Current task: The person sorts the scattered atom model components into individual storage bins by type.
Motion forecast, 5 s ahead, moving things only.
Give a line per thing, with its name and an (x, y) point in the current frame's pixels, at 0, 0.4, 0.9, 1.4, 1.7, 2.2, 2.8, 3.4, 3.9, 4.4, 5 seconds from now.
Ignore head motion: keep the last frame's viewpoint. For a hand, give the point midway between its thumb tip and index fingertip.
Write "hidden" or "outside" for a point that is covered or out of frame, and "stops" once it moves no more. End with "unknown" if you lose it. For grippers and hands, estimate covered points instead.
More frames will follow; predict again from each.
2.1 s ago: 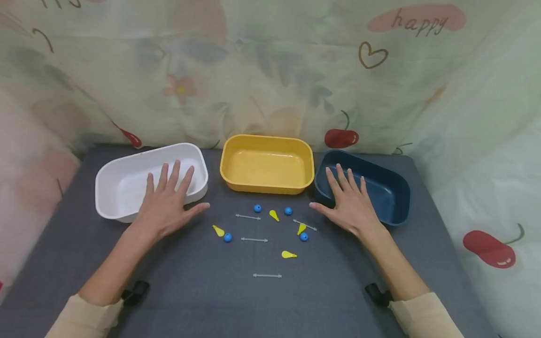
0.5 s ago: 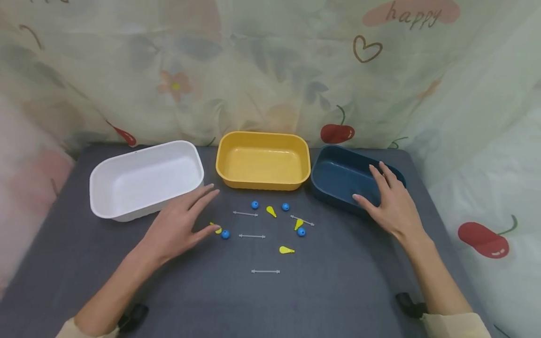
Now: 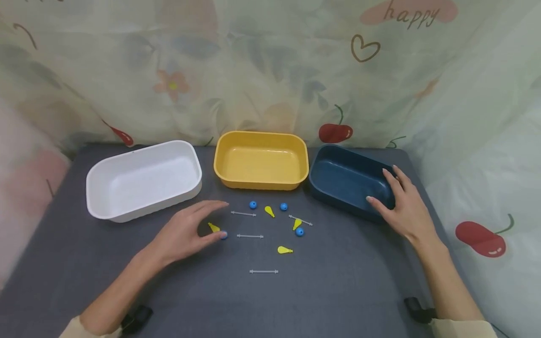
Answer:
blue atom ball: (224, 235) (224, 235) (224, 235) (224, 235) (224, 233) (224, 225) (236, 210) (253, 194) (267, 185) (282, 178) (308, 165)
left hand: (229, 219) (231, 225) (231, 229) (230, 229) (229, 232) (228, 225) (240, 211) (257, 197) (269, 188) (284, 180) (308, 167)
right hand: (372, 184) (383, 185) (392, 188) (396, 189) (396, 191) (396, 192) (394, 195) stops

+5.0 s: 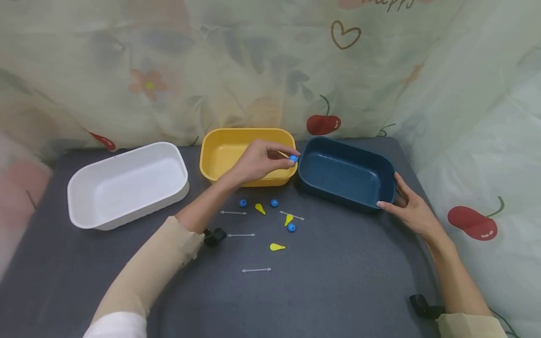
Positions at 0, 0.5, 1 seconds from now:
blue atom ball: (293, 160) (311, 160) (320, 158)
left hand: (295, 161) (312, 162) (320, 160)

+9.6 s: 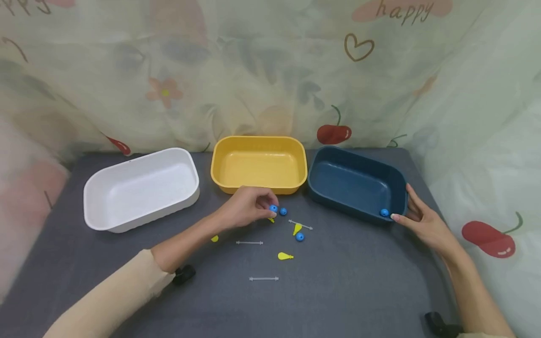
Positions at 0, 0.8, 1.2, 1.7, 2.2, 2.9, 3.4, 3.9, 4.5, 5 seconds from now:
blue atom ball: (273, 208) (300, 188) (311, 181) (320, 175) (332, 170) (343, 172) (355, 173) (351, 176) (346, 178) (346, 182)
left hand: (275, 210) (303, 191) (313, 184) (322, 176) (333, 172) (344, 174) (354, 174) (348, 176) (344, 180) (344, 182)

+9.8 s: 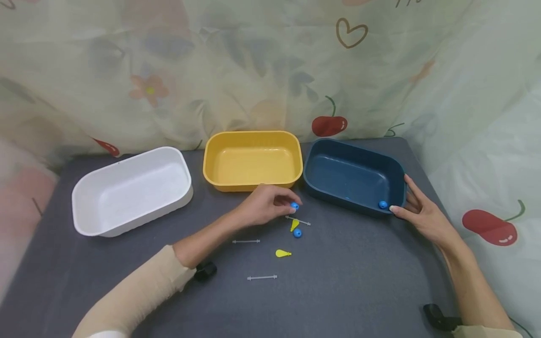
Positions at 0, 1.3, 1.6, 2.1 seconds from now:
blue atom ball: (294, 207) (325, 171) (329, 169) (338, 165)
left hand: (296, 207) (327, 174) (331, 171) (337, 167)

